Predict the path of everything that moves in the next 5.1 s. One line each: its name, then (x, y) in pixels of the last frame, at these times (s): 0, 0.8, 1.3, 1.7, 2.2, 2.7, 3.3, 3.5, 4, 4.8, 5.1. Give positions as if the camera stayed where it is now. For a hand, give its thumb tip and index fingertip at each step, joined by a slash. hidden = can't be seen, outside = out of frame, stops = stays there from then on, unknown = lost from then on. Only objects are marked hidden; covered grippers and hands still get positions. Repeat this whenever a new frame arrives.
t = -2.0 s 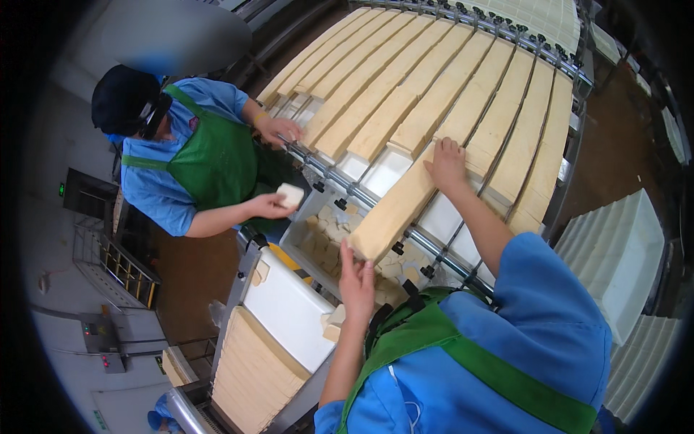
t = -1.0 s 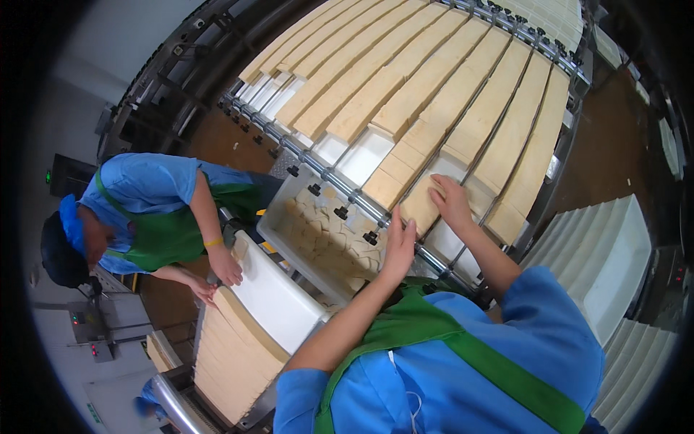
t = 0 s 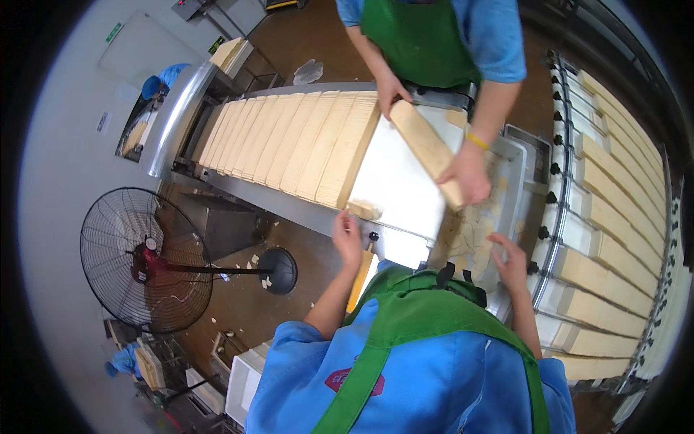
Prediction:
long stack of beige tofu strips: (349, 154) (346, 138) (371, 141) (407, 180) (522, 296) (544, 359) (560, 376) (571, 398) (574, 397) (566, 362) (566, 362)
small tofu offcut: hidden hidden hidden hidden hidden (448, 301) (483, 322) (486, 345) (504, 359) (470, 241) hidden
left hand: (354, 220)/(346, 210) (352, 211)/(330, 192) (357, 218)/(343, 189) (355, 204)/(350, 170) (419, 256)/(436, 218) (460, 309)/(483, 280) (483, 317)/(511, 293) (488, 339)/(521, 317) (503, 356)/(527, 335) (456, 246)/(455, 218) (349, 221)/(332, 208)
right hand: (499, 251)/(499, 234) (380, 126)/(381, 104) (405, 124)/(412, 110) (431, 211)/(452, 175) (505, 305)/(543, 285) (550, 312)/(551, 325) (509, 328)/(535, 320) (520, 351)/(546, 345) (539, 374)/(556, 373) (564, 349)/(580, 348) (524, 272)/(536, 255)

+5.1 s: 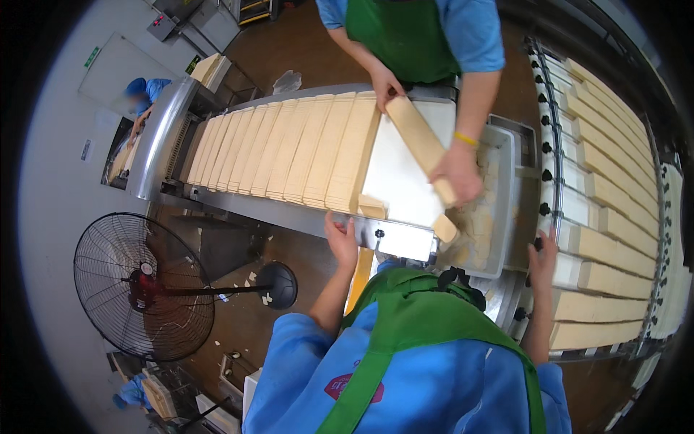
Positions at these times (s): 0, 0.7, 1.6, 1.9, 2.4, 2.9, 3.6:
long stack of beige tofu strips: (352, 154) (354, 148) (422, 179) (500, 172) (561, 194) (586, 203) (594, 213)
left hand: (353, 221)/(334, 211) (364, 214)/(338, 199) (372, 206)/(363, 170) (429, 188)/(424, 147) (514, 167)/(523, 149) (531, 189)/(542, 158) (493, 189)/(491, 156)
right hand: (531, 249)/(540, 231) (384, 120)/(382, 99) (449, 206)/(468, 168) (511, 199)/(537, 168) (575, 190)/(581, 206) (553, 183)/(570, 190) (569, 171)/(592, 171)

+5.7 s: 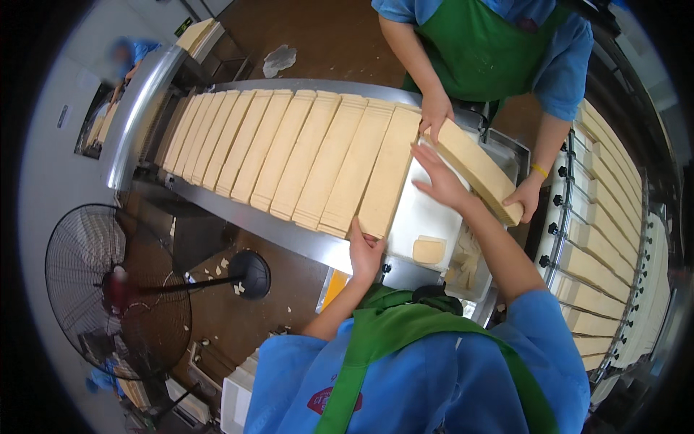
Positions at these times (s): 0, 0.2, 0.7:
long stack of beige tofu strips: (387, 174) (393, 173) (423, 199)
right hand: (418, 180)/(416, 152) (411, 130)/(412, 107) (462, 174)/(476, 154)

